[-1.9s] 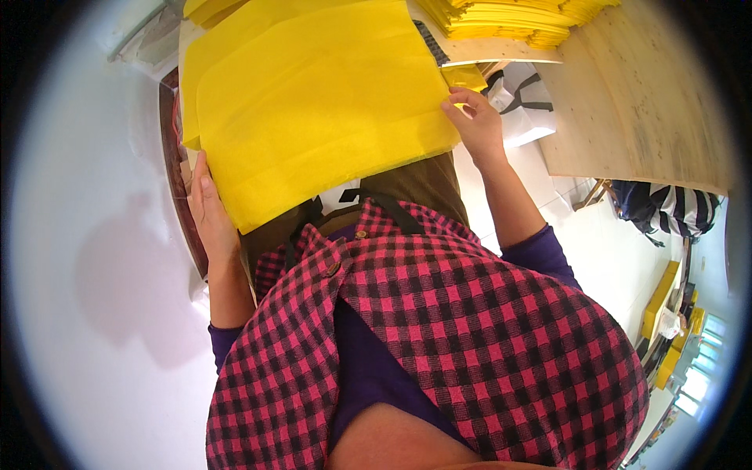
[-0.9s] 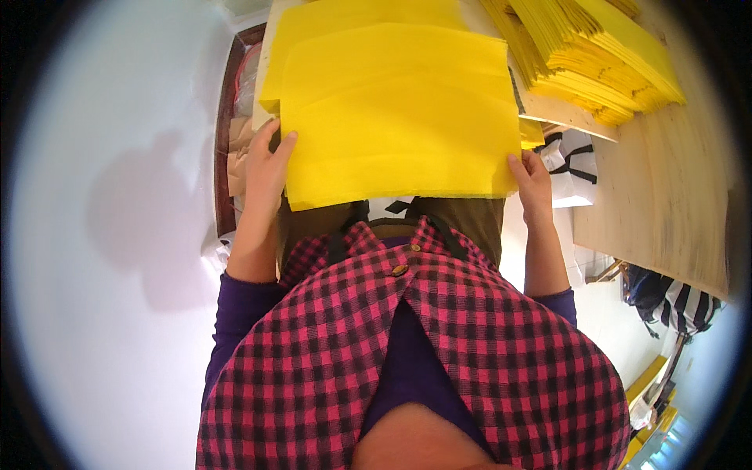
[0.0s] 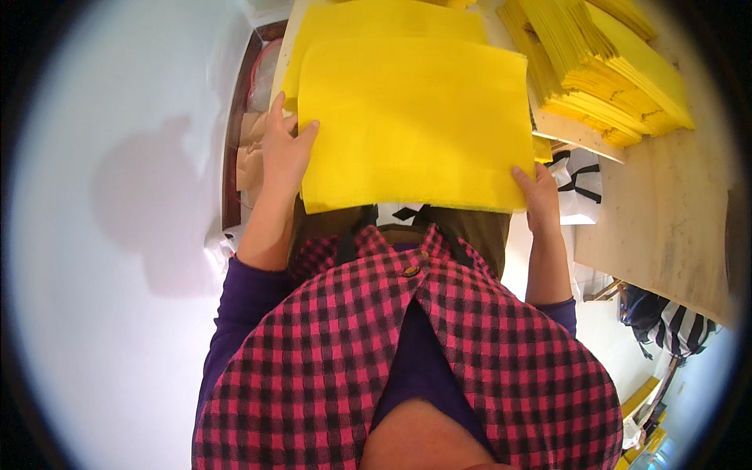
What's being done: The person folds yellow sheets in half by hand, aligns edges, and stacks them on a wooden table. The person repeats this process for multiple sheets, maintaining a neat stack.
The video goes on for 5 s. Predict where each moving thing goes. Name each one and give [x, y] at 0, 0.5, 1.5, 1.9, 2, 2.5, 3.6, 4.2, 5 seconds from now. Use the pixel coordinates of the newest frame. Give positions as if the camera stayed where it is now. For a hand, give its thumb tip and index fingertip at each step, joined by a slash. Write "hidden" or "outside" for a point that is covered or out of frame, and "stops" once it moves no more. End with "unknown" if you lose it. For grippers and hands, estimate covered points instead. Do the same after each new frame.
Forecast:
thin bundle of yellow sheets: [415, 125] [419, 129] [396, 23] [390, 61] [390, 61] [390, 57] [390, 58] [384, 55] [394, 54]
left hand: [316, 124]/[283, 97] [327, 138]/[326, 125] [296, 23]/[300, 16] [305, 52]/[311, 45] [302, 48]/[307, 43] [301, 28]/[306, 21] [276, 31]/[287, 30] [262, 46]/[282, 47] [284, 58]/[286, 50]
right hand: [515, 166]/[516, 159] [518, 165]/[513, 157] [502, 65]/[499, 60] [487, 90]/[487, 83] [488, 91]/[488, 84] [491, 94]/[494, 85] [498, 92]/[496, 82] [509, 94]/[511, 88] [498, 98]/[510, 83]

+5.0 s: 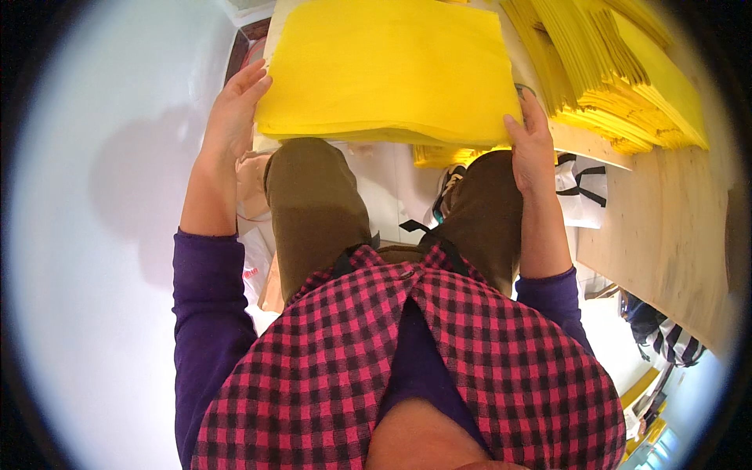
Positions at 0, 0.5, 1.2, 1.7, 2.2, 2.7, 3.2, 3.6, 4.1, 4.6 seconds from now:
left hand: [267, 75]/[269, 62] [278, 92]/[280, 72] [273, 96]/[281, 86] [276, 105]/[281, 93] [263, 96]/[273, 87] [261, 110]/[273, 81] [273, 104]/[278, 77] [282, 106]/[295, 78] [267, 88]/[273, 77] [277, 76]/[285, 73]
right hand: [507, 113]/[520, 93] [509, 113]/[501, 105] [524, 122]/[508, 92] [522, 134]/[508, 105] [523, 130]/[510, 98] [513, 105]/[514, 90] [515, 91]/[513, 82] [514, 93]/[509, 82] [528, 87]/[524, 77] [514, 80]/[508, 77]

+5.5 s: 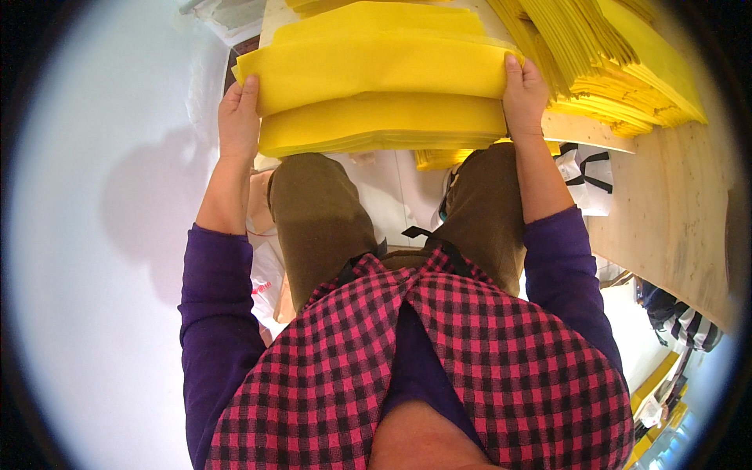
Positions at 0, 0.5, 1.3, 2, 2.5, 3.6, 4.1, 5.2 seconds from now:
left hand: [251, 77]/[266, 78] [259, 81]/[268, 87] [254, 97]/[260, 101] [256, 99]/[259, 103] [259, 100]/[261, 104] [390, 91]/[369, 62] unknown
right hand: [506, 57]/[502, 64] [495, 61]/[501, 73] [494, 63]/[497, 70] [361, 146]/[365, 91] [360, 133]/[374, 76] unknown

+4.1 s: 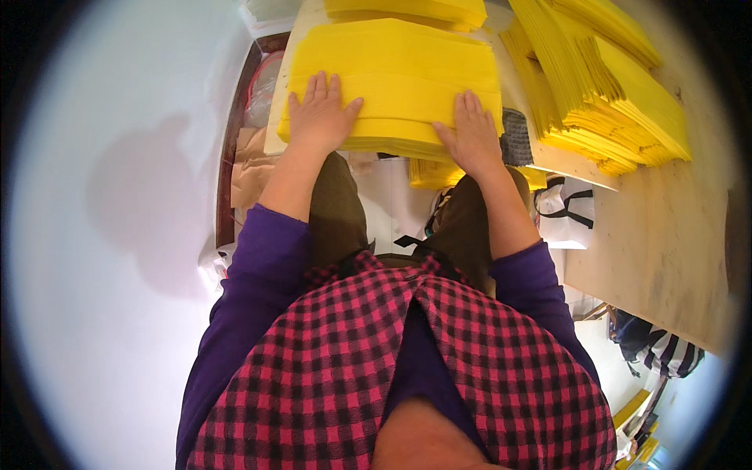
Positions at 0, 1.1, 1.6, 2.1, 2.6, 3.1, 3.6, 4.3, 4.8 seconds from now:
thin bundle of yellow sheets: [394, 76] hidden [398, 72] [399, 82] [416, 139] [412, 146] [404, 146] stops
right hand: [433, 122]/[462, 94] [504, 134]/[486, 133] [491, 107]/[483, 106] [502, 122]/[496, 119] [517, 197]/[509, 189] [513, 182]/[515, 171] [517, 168]/[521, 158] [505, 139]/[503, 140] [504, 129]/[502, 126]

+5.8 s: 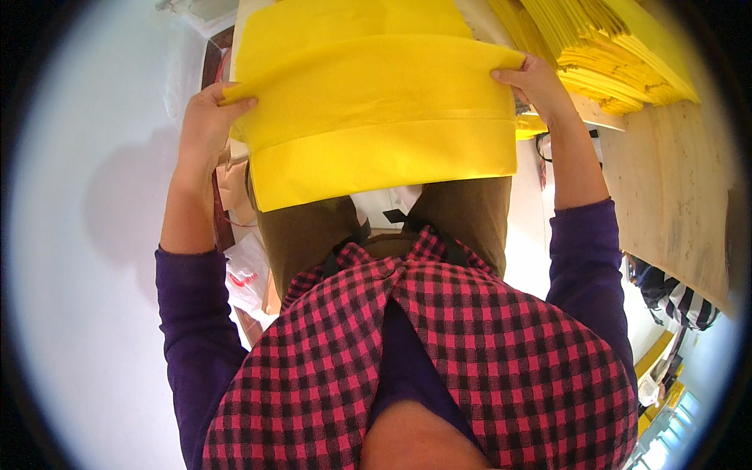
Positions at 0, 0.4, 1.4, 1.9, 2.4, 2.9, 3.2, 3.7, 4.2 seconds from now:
thin bundle of yellow sheets: [381, 115] [380, 121] [353, 43] [353, 55] [357, 57] [363, 56] stops
left hand: [253, 99]/[251, 88] [246, 111]/[246, 105] [244, 34]/[248, 27] [237, 62]/[238, 51] [218, 79]/[229, 63] [335, 35]/[334, 13] [336, 47]/[334, 22] stops
right hand: [494, 77]/[493, 66] [501, 75]/[498, 70] [457, 2]/outside [459, 17]/[455, 13] [465, 36]/[464, 27] [464, 34]/[462, 29] [483, 22]/[474, 20] [323, 49]/[340, 18] [452, 41]/[447, 14]

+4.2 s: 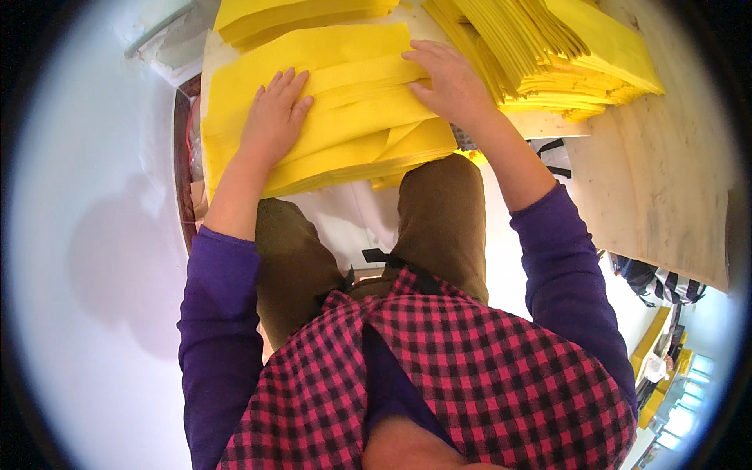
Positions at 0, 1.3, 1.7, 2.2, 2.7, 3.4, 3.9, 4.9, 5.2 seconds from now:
thin bundle of yellow sheets: [335, 103] [331, 106] [323, 112] [329, 105] [330, 101] [334, 100] [332, 95] [312, 228] [325, 192]
left hand: [308, 99]/[302, 73] [311, 99]/[306, 72] [300, 100]/[277, 76] [265, 111]/[226, 101] [264, 113]/[224, 102] unknown
right hand: [414, 82]/[408, 53] [348, 76]/[357, 39] [326, 106]/[350, 65] [390, 89]/[421, 64] [286, 99]/[316, 59] [394, 57]/[399, 44] [405, 52]/[413, 42] [458, 290]/[476, 257] [485, 309]/[456, 249]

